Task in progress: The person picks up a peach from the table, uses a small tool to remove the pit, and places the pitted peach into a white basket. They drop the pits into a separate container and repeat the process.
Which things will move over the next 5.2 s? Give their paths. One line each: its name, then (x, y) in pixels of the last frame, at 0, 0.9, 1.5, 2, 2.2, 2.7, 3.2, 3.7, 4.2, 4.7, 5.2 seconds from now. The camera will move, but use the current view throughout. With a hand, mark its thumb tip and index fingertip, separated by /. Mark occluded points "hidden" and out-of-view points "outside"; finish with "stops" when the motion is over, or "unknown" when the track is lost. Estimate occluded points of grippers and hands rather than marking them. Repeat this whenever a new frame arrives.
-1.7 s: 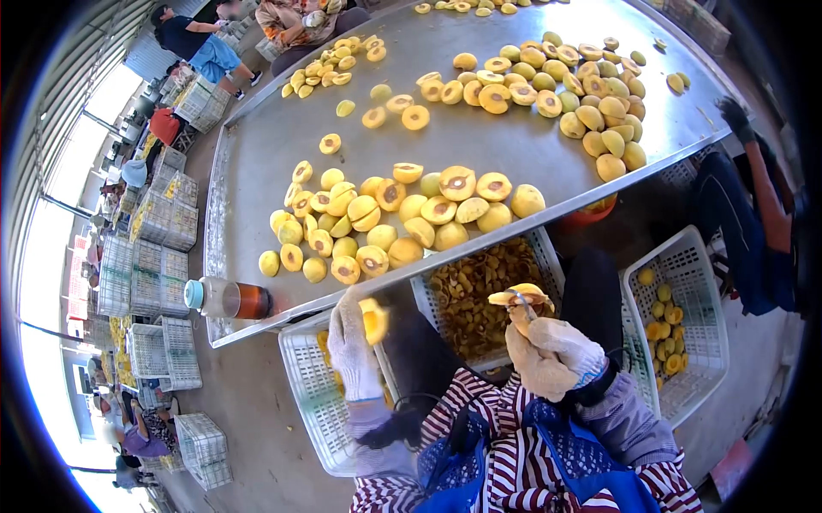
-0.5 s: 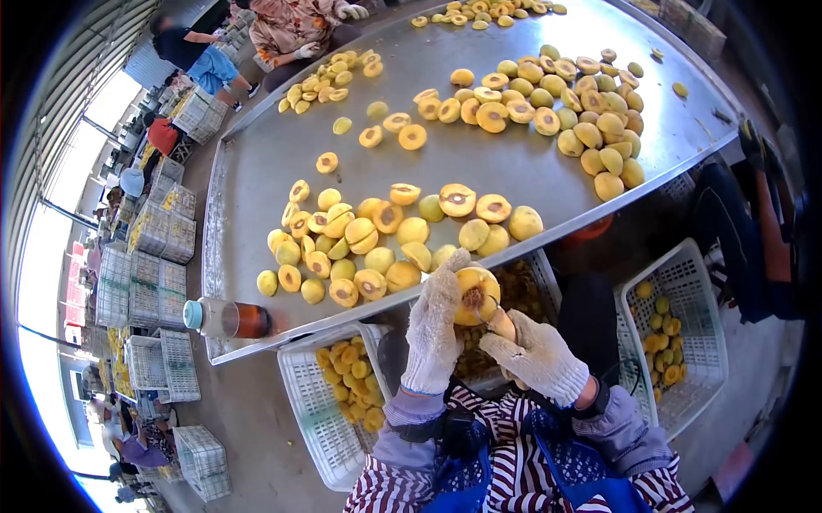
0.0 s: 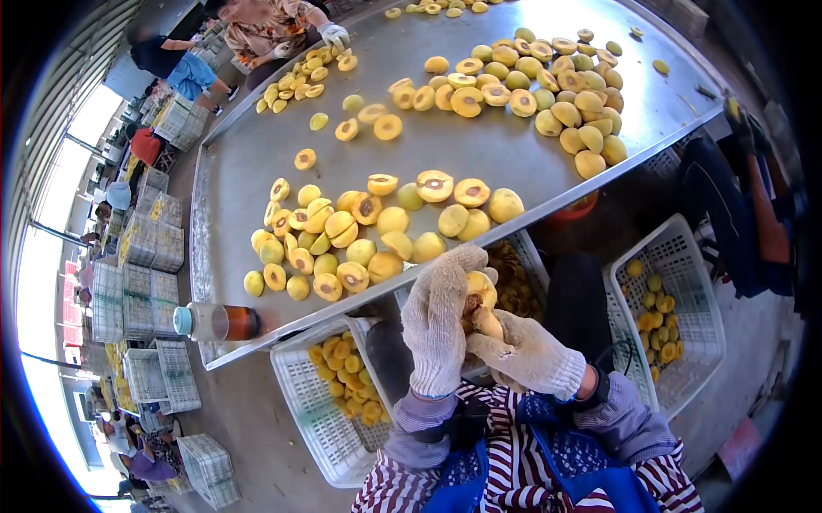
wooden-handled pitting tool: (484, 321) (496, 326) (513, 291) (497, 281) (497, 291) (505, 307) (531, 293) (504, 320) (505, 321) (518, 332) (510, 339)
yellow peach half: (478, 291) (350, 326) hidden hidden hidden hidden hidden hidden hidden hidden hidden
yellow peach half: (434, 186) (434, 186) (443, 183) (468, 248) (485, 263) (502, 279) (477, 300) (482, 304) (491, 306) (490, 306) (492, 313)
left hand: (454, 270)/(472, 256) (333, 306)/(343, 297) (445, 189)/(424, 167) (432, 228)/(443, 216) (446, 249)/(461, 235) (464, 274)/(466, 242) (477, 304)/(475, 267) (449, 301)/(459, 268) (455, 308)/(459, 267) (488, 315)/(477, 277) (465, 306)/(451, 278)
right hand: (468, 342)/(478, 344) (502, 347)/(491, 370) (504, 310)/(509, 328) (483, 300)/(490, 305) (481, 312)/(493, 308) (488, 330)/(493, 326) (512, 319)/(513, 317) (487, 342)/(507, 333) (489, 345)/(504, 326) (500, 343)/(498, 357) (488, 332)/(489, 374)

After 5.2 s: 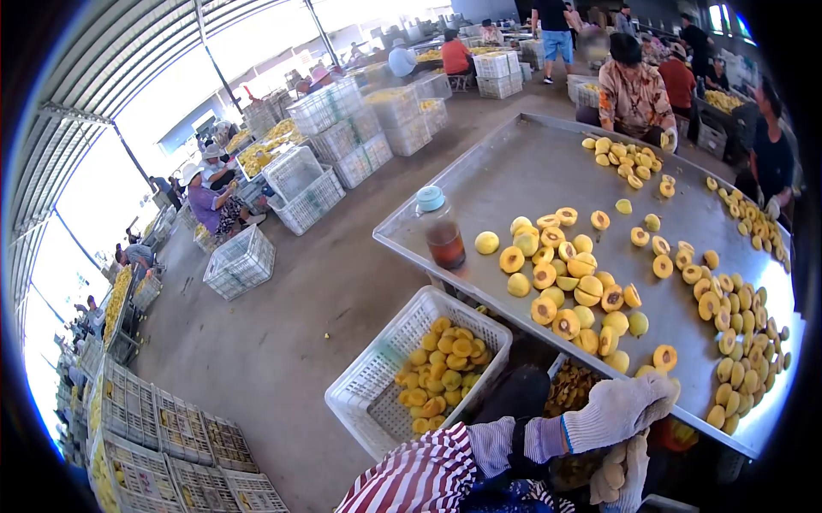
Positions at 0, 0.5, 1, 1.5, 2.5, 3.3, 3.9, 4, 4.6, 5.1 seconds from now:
wooden-handled pitting tool: (646, 450) (642, 449) (638, 447) (647, 445) (665, 427) (648, 434) (663, 442) (667, 443) (655, 453) (636, 452)
yellow peach half: (673, 423) (671, 427) (668, 430) (615, 379) hidden hidden hidden hidden hidden hidden
yellow peach half: (664, 358) (664, 358) (664, 358) (664, 358) (678, 354) (670, 417) (675, 423) (674, 427) (675, 447) (595, 360)
left hand: (661, 410)/(670, 389) (670, 416)/(680, 401) (672, 418)/(676, 410) (618, 349)/(622, 350) (690, 355)/(684, 345) (682, 399)/(684, 399) (686, 416)/(689, 405) (692, 414)/(691, 410) (694, 418)/(693, 435) (619, 346)/(617, 348)
right hand: (647, 435)/(621, 458) (648, 447)/(632, 454) (647, 449)/(627, 455) (649, 452)/(626, 473) (655, 426)/(649, 431) (640, 436)/(631, 438) (656, 445)/(640, 451) (659, 448)/(643, 460) (656, 458)/(636, 485) (624, 468)/(613, 471)

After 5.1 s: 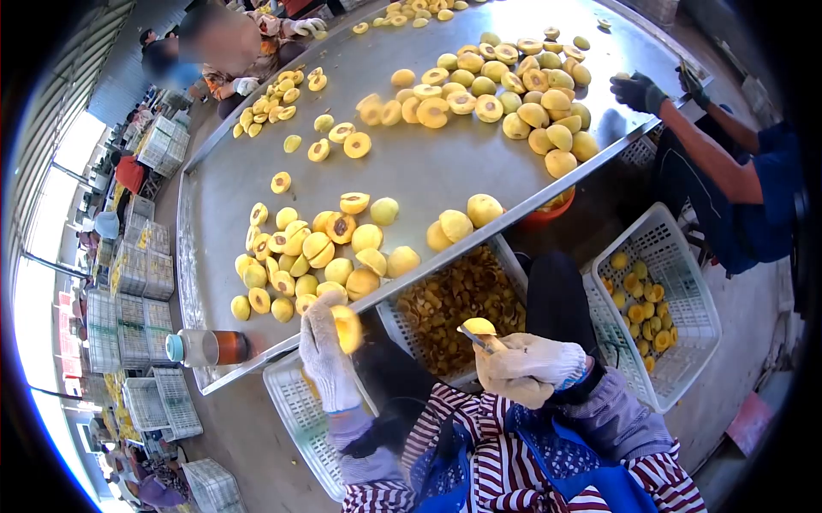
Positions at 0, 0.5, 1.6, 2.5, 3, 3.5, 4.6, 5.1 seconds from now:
wooden-handled pitting tool: (482, 341) (485, 319) (465, 320) (472, 343) (473, 352) (469, 341) (472, 347) (479, 356)
yellow peach half: (455, 224) hidden (446, 296) (458, 309) (469, 314) (450, 318) (471, 311) (486, 329)
left hand: (333, 307)/(347, 296) (454, 229)/(476, 214) (400, 294)/(434, 260) (420, 316)/(442, 273) (434, 308)/(457, 281) (394, 311)/(439, 267) (443, 305)/(463, 274) (475, 323)/(499, 297)
right hand: (485, 372)/(484, 377) (471, 338)/(483, 341) (451, 345)/(467, 329) (454, 369)/(458, 370) (458, 378)/(471, 396) (453, 366)/(453, 358) (458, 374)/(455, 383) (479, 369)/(492, 402)

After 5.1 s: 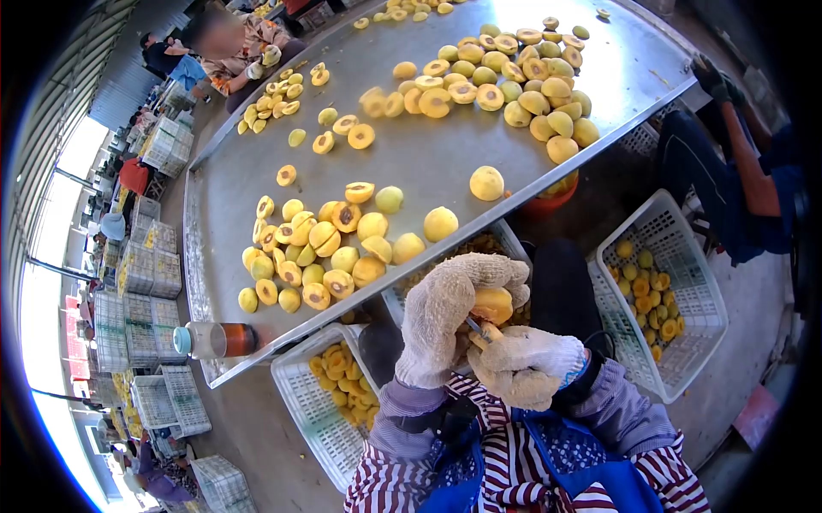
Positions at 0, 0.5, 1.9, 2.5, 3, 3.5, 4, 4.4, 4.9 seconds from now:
wooden-handled pitting tool: (483, 333) (471, 344) (483, 264) (485, 286) (489, 292) (497, 291) (504, 327) (491, 328) (466, 312)
yellow peach half: (489, 305) (430, 295) hidden hidden hidden hidden hidden hidden hidden
yellow peach half: (441, 223) (441, 223) (433, 216) (466, 261) (465, 270) (488, 256) (518, 274) (431, 294) hidden
left hand: (477, 293)/(501, 271) (388, 267)/(420, 252) (396, 199)/(426, 189) (428, 253)/(445, 220) (431, 289)/(438, 241) (474, 270)/(472, 234) (508, 288)/(512, 253) (381, 267)/(416, 252) (400, 208)/(387, 194)
right hand: (484, 346)/(497, 381) (477, 373)/(480, 390) (479, 284)/(480, 274) (468, 307)/(484, 305) (478, 309)/(477, 320) (486, 301)/(495, 341) (511, 300)/(482, 329) (501, 320)/(522, 362) (470, 323)/(482, 356)

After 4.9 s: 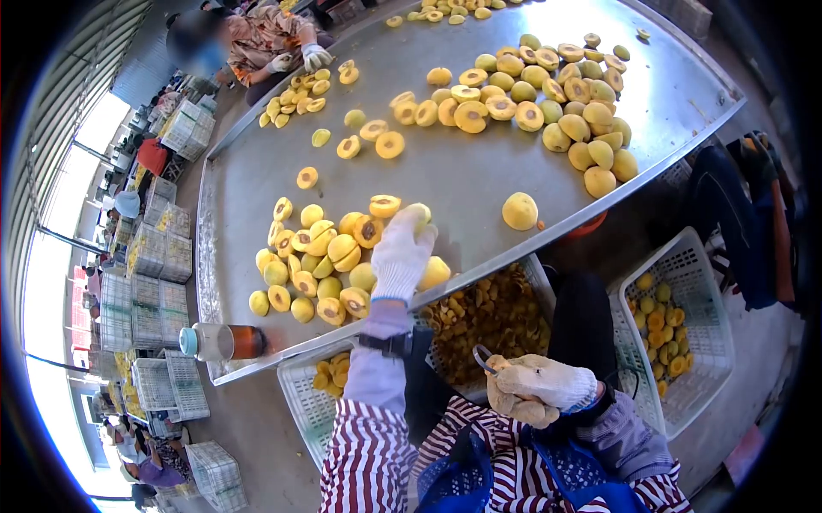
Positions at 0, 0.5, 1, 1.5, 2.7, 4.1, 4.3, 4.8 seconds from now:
wooden-handled pitting tool: (493, 364) (514, 308) (512, 336) (518, 374) (565, 299) (527, 350) (530, 363) (546, 398)
greenish-yellow peach half: (419, 215) (466, 265) (505, 312) (541, 349) hidden hidden hidden hidden
yellow peach half: (519, 210) (519, 210) (519, 210) (519, 210) (525, 242) (507, 334) (520, 337) (546, 363)
left hand: (429, 234)/(417, 216) (437, 240)/(467, 227) (474, 301)/(502, 272) (509, 330)/(547, 318) (501, 206)/(534, 215) (480, 339)/(490, 289) (505, 350)/(506, 301) (564, 369)/(570, 324)
right hand: (496, 377)/(503, 409) (508, 324)/(508, 345) (498, 351)/(495, 358) (522, 370)/(516, 413) (558, 312)/(552, 333) (510, 371)/(507, 367) (519, 375)/(511, 393) (552, 361)/(530, 405)

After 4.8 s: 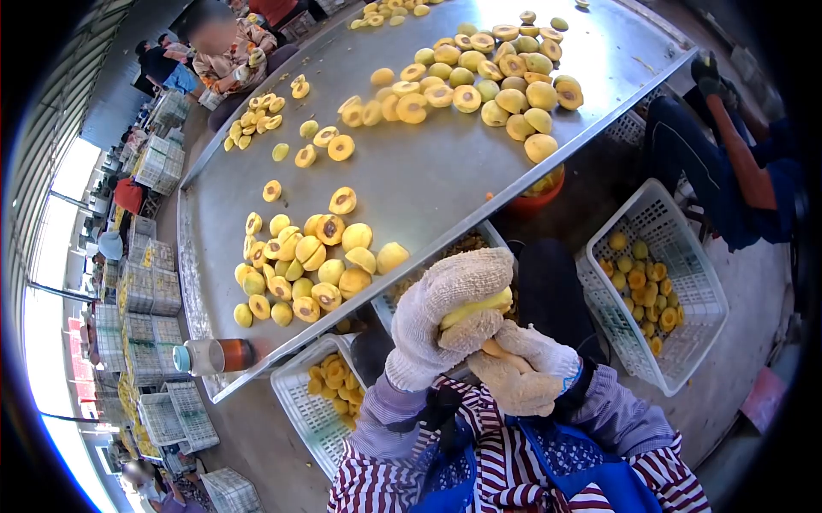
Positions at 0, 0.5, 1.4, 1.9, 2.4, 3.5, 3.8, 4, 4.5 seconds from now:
wooden-handled pitting tool: (493, 348) (483, 339) (468, 278) (484, 283) (450, 332) (457, 323) (458, 327) (455, 332) (463, 331)
yellow peach half: (478, 308) (352, 330) hidden hidden hidden hidden hidden hidden hidden
yellow peach half: (361, 259) (361, 259) (431, 289) (407, 302) (424, 312) (428, 306) (434, 309) (438, 309) (451, 306)
left hand: (490, 307)/(492, 266) (331, 311)/(345, 295) (429, 315)/(432, 268) (393, 294)/(403, 264) (389, 309)/(398, 271) (384, 299)/(404, 264) (401, 310)/(408, 266) (404, 305)/(424, 265) (444, 301)/(440, 274)
right hand: (493, 310)/(478, 356) (486, 335)/(482, 372) (446, 291)/(454, 287) (455, 309)/(459, 293) (436, 358)/(448, 335) (442, 345)/(453, 338) (442, 348)/(448, 345) (438, 357)/(441, 362) (461, 344)/(487, 382)

